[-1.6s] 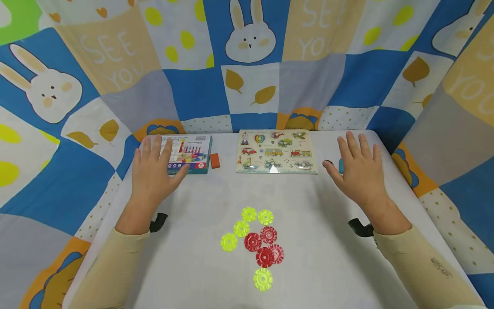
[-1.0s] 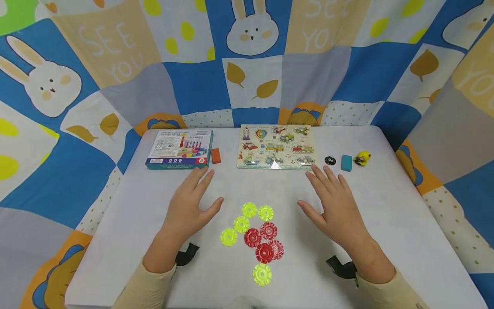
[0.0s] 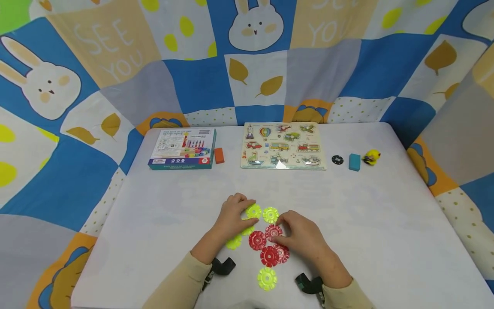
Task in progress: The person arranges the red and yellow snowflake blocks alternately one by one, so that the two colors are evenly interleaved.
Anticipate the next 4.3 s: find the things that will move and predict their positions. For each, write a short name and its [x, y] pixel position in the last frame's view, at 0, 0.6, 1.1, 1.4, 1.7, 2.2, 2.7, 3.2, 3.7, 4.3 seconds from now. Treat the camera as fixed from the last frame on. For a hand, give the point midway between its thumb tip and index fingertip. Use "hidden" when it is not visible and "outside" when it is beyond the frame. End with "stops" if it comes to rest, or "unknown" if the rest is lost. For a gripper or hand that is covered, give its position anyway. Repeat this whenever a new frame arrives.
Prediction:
yellow snowflake block: [253, 211] [251, 214] [254, 216] [249, 216] [228, 203] [191, 190] stops
red snowflake block: [273, 233] [272, 234] [271, 234] [272, 233] [274, 228] [273, 228] [262, 201] [222, 182] [207, 189] [206, 189]
left hand: [258, 211] [256, 215] [259, 218] [253, 216] [233, 203] [192, 188] [193, 189] [193, 189] [193, 189] [199, 188]
right hand: [275, 233] [275, 236] [274, 236] [271, 234] [271, 231] [270, 230] [261, 203] [224, 182] [207, 189] [210, 189]

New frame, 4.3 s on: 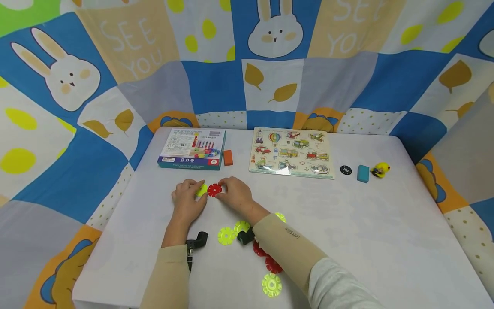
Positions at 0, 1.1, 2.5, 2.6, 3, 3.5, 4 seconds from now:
yellow snowflake block: [279, 217] [277, 220] [229, 191] stops
left hand: [207, 188] [215, 191] [215, 191] [215, 191] [222, 191] [228, 193] [229, 193]
right hand: [218, 190] [274, 218] [232, 190] [233, 191] [234, 192] [238, 194] [259, 224]

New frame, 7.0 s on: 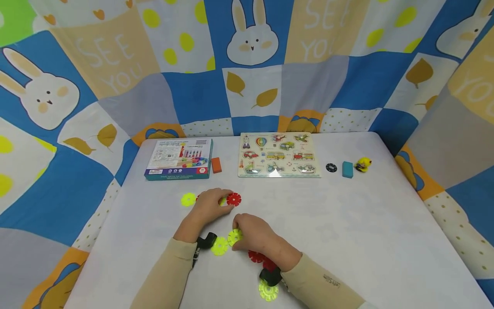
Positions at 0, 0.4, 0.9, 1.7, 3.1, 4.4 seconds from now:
yellow snowflake block: [235, 237] [240, 225] [250, 197] stops
red snowflake block: [256, 256] [256, 256] [256, 256] [256, 256] [254, 251] [262, 198]
left hand: [234, 201] [234, 201] [234, 201] [245, 198] [247, 200] [250, 200]
right hand: [235, 242] [241, 223] [254, 195] [253, 200] [254, 251] [268, 201]

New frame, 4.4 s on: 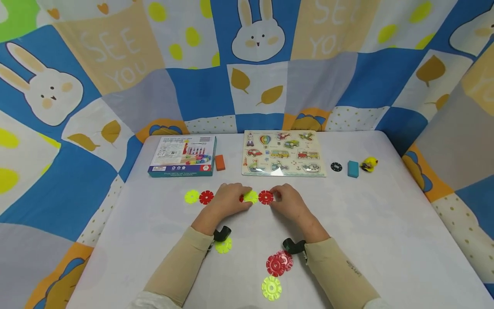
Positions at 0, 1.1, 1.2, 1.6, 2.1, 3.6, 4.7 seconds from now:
yellow snowflake block: [224, 245] [223, 242] [224, 242] [225, 247] [235, 262] [280, 197] [280, 198]
red snowflake block: [276, 265] [276, 265] [276, 265] [276, 265] [276, 265] [276, 265] [285, 243]
left hand: [253, 199] [266, 198] [266, 198] [267, 199] [267, 198] [278, 198] [280, 197]
right hand: [272, 200] [223, 271] [224, 269] [228, 253] [241, 266] [288, 200] [286, 246]

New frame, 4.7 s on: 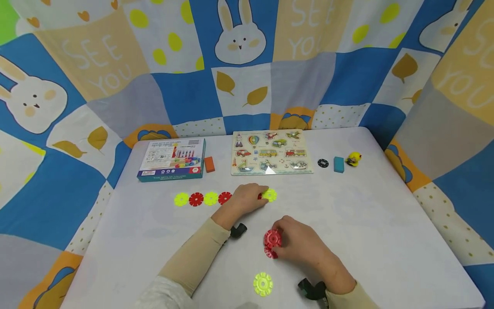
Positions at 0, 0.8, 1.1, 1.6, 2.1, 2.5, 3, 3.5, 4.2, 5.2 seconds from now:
red snowflake block: [272, 239] [285, 193] [283, 193] [284, 195] [284, 195] [284, 195] [283, 195] [283, 195] [285, 195] hidden
yellow snowflake block: [263, 284] [263, 284] [263, 284] [263, 284] [263, 284] [263, 281] [280, 230] [300, 191] [299, 194] [299, 195]
left hand: [269, 195] [269, 195] [274, 192] [283, 195] [283, 195] [283, 196] [283, 195] [284, 195] [290, 194] [299, 195]
right hand: [275, 242] [286, 193] [288, 195] [289, 198] [269, 263] [262, 286] [280, 228] [305, 188] [305, 197] [273, 254]

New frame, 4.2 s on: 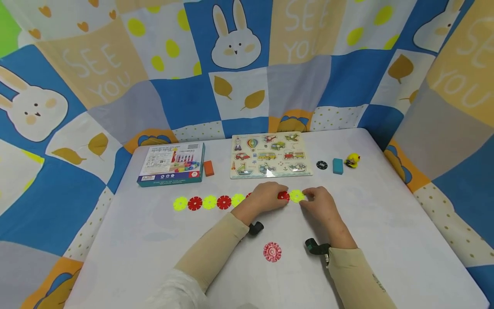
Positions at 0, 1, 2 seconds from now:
red snowflake block: [272, 251] [271, 253] [311, 210]
right hand: [304, 199] [271, 257] [310, 209]

